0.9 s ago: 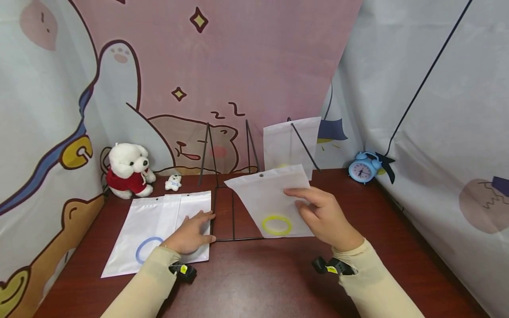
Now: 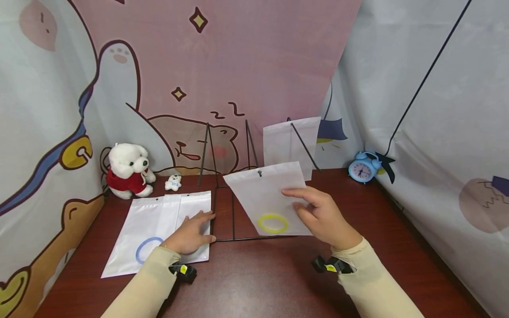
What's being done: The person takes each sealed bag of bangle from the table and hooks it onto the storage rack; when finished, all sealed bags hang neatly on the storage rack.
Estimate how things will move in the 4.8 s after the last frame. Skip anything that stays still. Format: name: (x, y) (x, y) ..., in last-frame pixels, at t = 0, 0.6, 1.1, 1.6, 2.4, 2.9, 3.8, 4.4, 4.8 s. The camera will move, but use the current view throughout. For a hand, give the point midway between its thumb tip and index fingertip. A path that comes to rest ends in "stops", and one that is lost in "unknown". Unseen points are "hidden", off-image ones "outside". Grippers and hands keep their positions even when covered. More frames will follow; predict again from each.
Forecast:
sealed bag with yellow bangle: (273, 199) (268, 202) (266, 202) (267, 200) (268, 192) (267, 187) (265, 187) stops
right hand: (295, 200) (293, 206) (290, 209) (291, 207) (292, 197) (292, 194) (288, 201) stops

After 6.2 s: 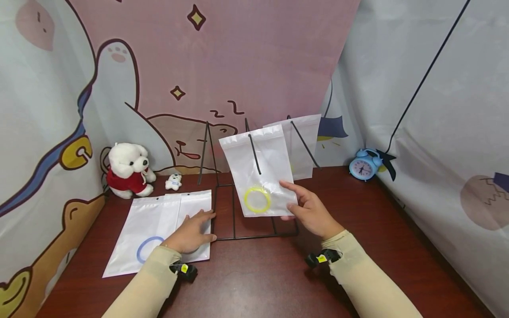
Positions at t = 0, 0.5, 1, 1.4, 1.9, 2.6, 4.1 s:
sealed bag with yellow bangle: (260, 172) (260, 164) (260, 162) (261, 162) (258, 161) (252, 156) (252, 156)
right hand: (288, 194) (289, 194) (289, 193) (288, 194) (288, 195) (295, 201) (301, 219)

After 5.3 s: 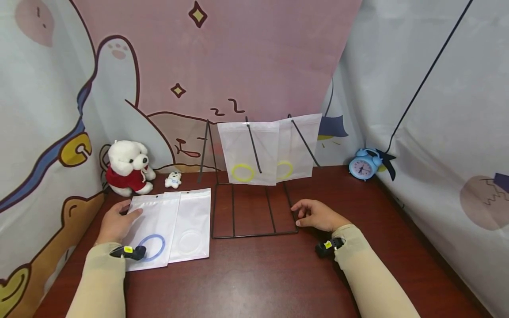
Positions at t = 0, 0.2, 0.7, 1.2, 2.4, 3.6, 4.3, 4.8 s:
sealed bag with blue bangle: (148, 230) (148, 230) (148, 230) (147, 231) (150, 230) (161, 219) (179, 215) (185, 219)
left hand: (138, 205) (139, 207) (141, 211) (141, 210) (141, 205) (152, 191) (167, 190) (170, 199)

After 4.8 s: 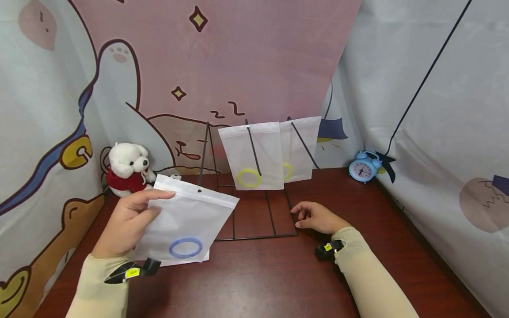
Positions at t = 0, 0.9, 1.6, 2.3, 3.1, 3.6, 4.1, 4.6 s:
sealed bag with blue bangle: (185, 221) (188, 218) (192, 214) (205, 206) (213, 207) (210, 207) (209, 202) (210, 194)
left hand: (170, 201) (171, 197) (175, 194) (186, 200) (202, 217) (203, 218) (202, 213) (204, 210)

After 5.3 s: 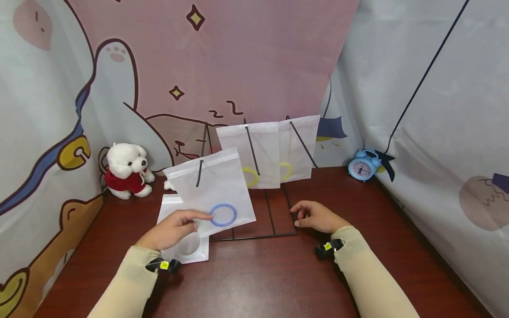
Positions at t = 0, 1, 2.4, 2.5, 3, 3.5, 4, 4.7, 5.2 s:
sealed bag with blue bangle: (212, 193) (210, 185) (206, 167) (205, 165) (204, 163) stops
left hand: (210, 223) (212, 214) (205, 201) (204, 201) (201, 200) (181, 198) (164, 201) stops

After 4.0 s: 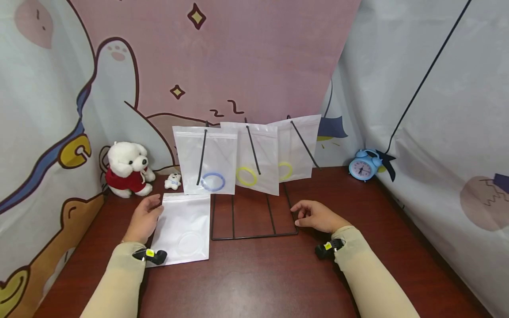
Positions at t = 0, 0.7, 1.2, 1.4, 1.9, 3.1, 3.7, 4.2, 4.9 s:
sealed bag with white bangle: (183, 227) (183, 227) (182, 228) (184, 227) (184, 228) (184, 227) (182, 228) (181, 236) (183, 238)

